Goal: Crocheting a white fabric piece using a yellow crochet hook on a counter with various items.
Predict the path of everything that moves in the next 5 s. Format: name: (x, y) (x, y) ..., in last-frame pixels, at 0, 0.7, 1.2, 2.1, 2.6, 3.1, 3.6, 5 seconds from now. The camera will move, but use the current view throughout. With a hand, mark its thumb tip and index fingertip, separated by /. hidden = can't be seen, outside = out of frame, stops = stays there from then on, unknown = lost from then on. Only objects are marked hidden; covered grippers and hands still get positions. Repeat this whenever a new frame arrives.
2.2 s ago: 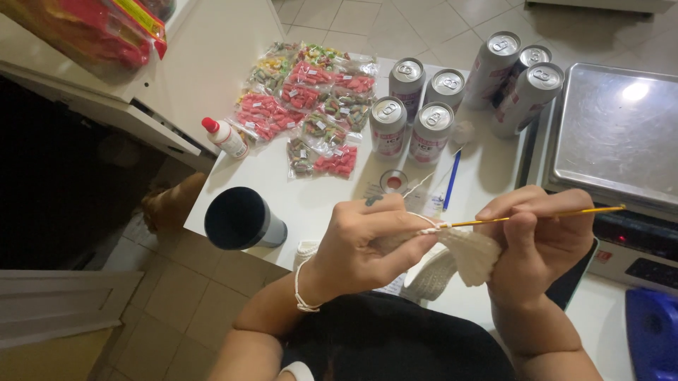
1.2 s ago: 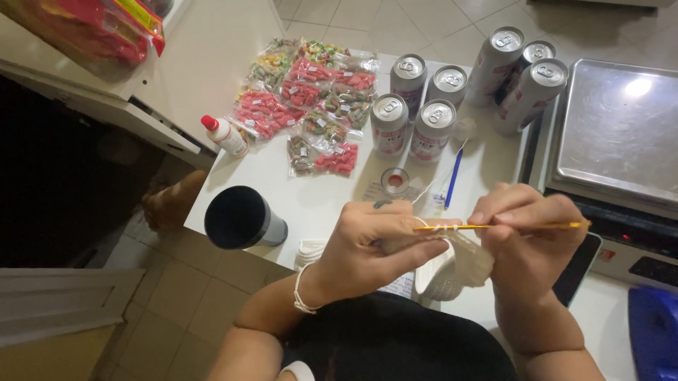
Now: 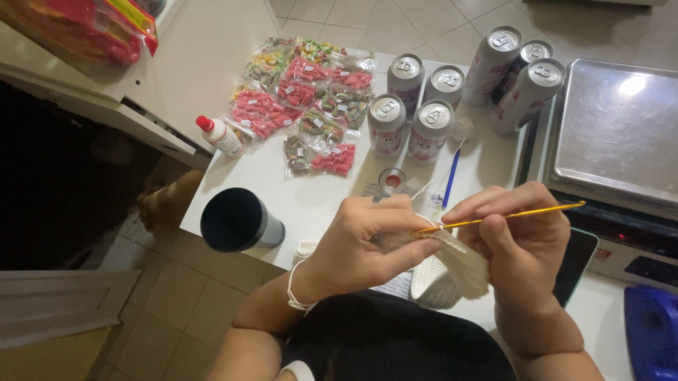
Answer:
yellow crochet hook: (500, 217) (536, 226) (469, 253) (504, 193) (500, 217) (476, 221) (513, 198) (536, 223)
white crocheted fabric strip: (450, 259) (449, 248) (428, 237) (445, 235) (438, 232) (440, 239) (433, 246) (452, 242)
left hand: (437, 246)/(441, 227) (437, 222)/(418, 217) (430, 202)/(410, 208) (430, 221)/(432, 207) (428, 198)/(428, 185) (431, 225)/(438, 193) (429, 235)/(426, 230) (442, 216)/(415, 209)
right hand: (491, 219)/(487, 217) (507, 212)/(521, 218) (448, 238)/(456, 244) (502, 185)/(502, 197) (493, 214)/(506, 212) (467, 226)/(469, 222) (506, 202)/(507, 199) (509, 206)/(517, 211)

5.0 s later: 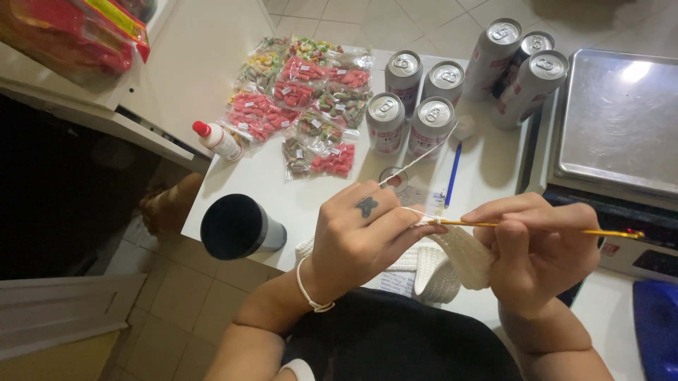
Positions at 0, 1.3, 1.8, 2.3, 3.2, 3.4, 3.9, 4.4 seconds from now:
yellow crochet hook: (540, 229) (514, 212) (465, 266) (519, 218) (490, 214) (500, 219) (531, 222) (487, 284)
white crocheted fabric strip: (453, 252) (458, 268) (428, 274) (447, 267) (444, 257) (453, 263) (451, 258) (432, 265)
left hand: (442, 225)/(414, 217) (432, 249)/(435, 232) (427, 231)/(429, 217) (433, 254)/(437, 237) (427, 240)/(436, 226) (430, 244)/(436, 226) (431, 230)/(413, 220) (423, 220)/(405, 224)
right hand: (511, 212)/(520, 217) (514, 207)/(511, 214) (435, 254)/(450, 251) (512, 226)/(509, 216) (481, 212)/(474, 216) (490, 221)/(479, 221) (514, 217)/(513, 214) (455, 264)/(461, 262)

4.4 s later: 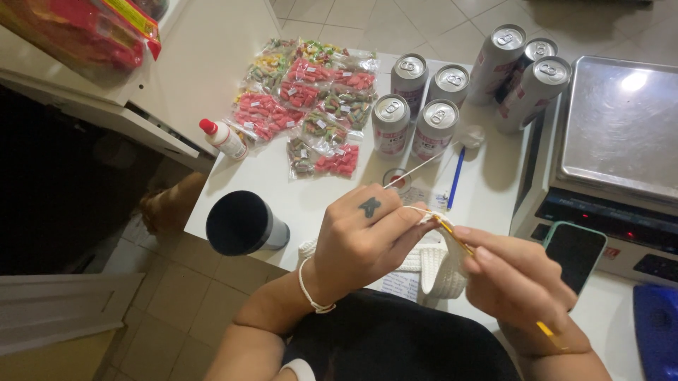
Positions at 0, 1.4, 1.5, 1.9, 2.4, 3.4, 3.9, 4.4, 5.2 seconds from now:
yellow crochet hook: (496, 278) (480, 269) (481, 264) (528, 225) (527, 218) (539, 217) (534, 244) (506, 241) (512, 248)
white crocheted fabric strip: (443, 258) (442, 266) (442, 270) (463, 267) (444, 280) (463, 252) (458, 249) stops
left hand: (434, 214)/(417, 218) (442, 222)/(434, 221) (443, 229)/(453, 202) (448, 251)/(455, 230) (436, 268)/(438, 263) (449, 234)/(420, 223) (448, 222)/(421, 219) (449, 245)/(459, 213) (441, 212)/(433, 208)
right hand: (465, 259)/(470, 257) (458, 250)/(464, 253) (456, 250)/(466, 246) (523, 233)/(519, 223) (520, 220)/(517, 219) (523, 215)/(530, 210) (499, 231)/(520, 228) (496, 244)/(502, 236) (487, 246)/(513, 243)

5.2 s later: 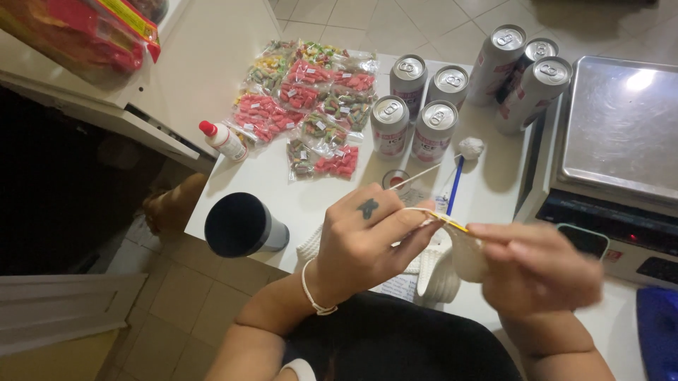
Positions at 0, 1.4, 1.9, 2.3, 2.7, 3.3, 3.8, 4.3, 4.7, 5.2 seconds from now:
yellow crochet hook: (511, 252) (491, 205) (520, 204) (534, 216) (473, 272) (530, 228) (496, 212) (475, 266) (532, 233) (516, 217)
white crocheted fabric strip: (453, 254) (451, 247) (456, 250) (458, 250) (438, 262) (464, 256) (466, 261) (442, 271) (465, 271) (450, 287)
left hand: (438, 216)/(430, 212) (439, 238)/(439, 224) (437, 231)/(416, 222) (440, 228)/(418, 222) (435, 220)/(417, 224) (445, 251)/(449, 224) (436, 246)/(444, 228) (442, 230)/(446, 213) (444, 259)/(454, 234) (437, 269)/(445, 263)
right hand: (486, 250)/(512, 247) (488, 203)/(496, 206) (502, 199)/(504, 202) (514, 211)/(513, 209) (463, 255)/(456, 248) (527, 228)/(527, 220) (501, 206)/(500, 211) (454, 251)/(469, 256) (524, 245)/(523, 227) (519, 214)/(518, 212)

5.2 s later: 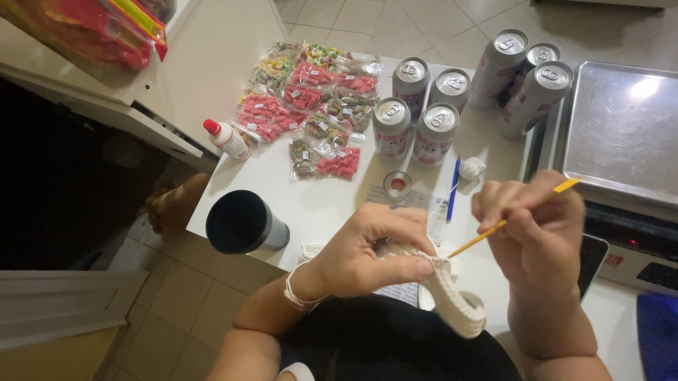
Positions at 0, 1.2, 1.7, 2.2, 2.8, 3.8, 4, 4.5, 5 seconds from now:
yellow crochet hook: (512, 219) (415, 177) (450, 226) (529, 242) (588, 257) (639, 302) (637, 320) (533, 344) (629, 295)
white crocheted fabric strip: (446, 288) (451, 246) (481, 277) (473, 297) (515, 300) (528, 295) (530, 301) (531, 300) (533, 312)
left hand: (433, 269)/(441, 263) (375, 179)/(344, 207) (417, 231)/(417, 241) (469, 275)/(455, 287) (481, 282)/(481, 268) (496, 265)/(497, 248) (496, 270)/(494, 253) (501, 277)/(486, 282) (497, 302)/(501, 277)
right hand: (515, 216)/(513, 214) (562, 317)/(581, 330) (588, 296)/(594, 284) (480, 241)/(478, 246) (587, 253)/(540, 258) (619, 292)/(641, 289) (605, 307)/(638, 308) (509, 322)/(531, 331) (630, 301)/(624, 282)

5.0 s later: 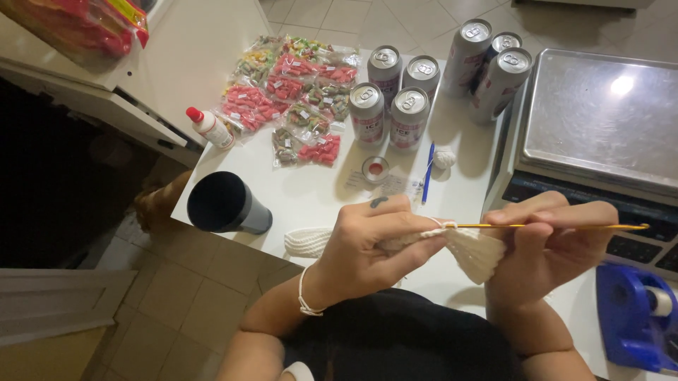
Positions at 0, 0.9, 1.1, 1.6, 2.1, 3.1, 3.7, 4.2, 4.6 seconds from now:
yellow crochet hook: (543, 226) (480, 273) (482, 254) (523, 223) (515, 225) (529, 225) (469, 284) (519, 232) (506, 224)
white crocheted fabric strip: (468, 250) (447, 246) (452, 254) (447, 271) (426, 283) (452, 253) (441, 248) (458, 257) (455, 258)
left hand: (439, 244)/(442, 222) (431, 215)/(421, 221) (435, 235)/(442, 204) (433, 259)/(432, 249) (425, 270)/(429, 266) (432, 234)/(416, 223) (427, 230)/(416, 228) (433, 250)/(437, 224) (428, 231)/(429, 221)
right hand: (540, 228)/(544, 220) (461, 242)/(466, 263) (460, 253)/(475, 257) (516, 231)/(523, 219) (514, 228)/(518, 219) (509, 221)/(531, 219) (447, 268)/(465, 271) (512, 233)/(526, 227) (504, 221)/(510, 220)

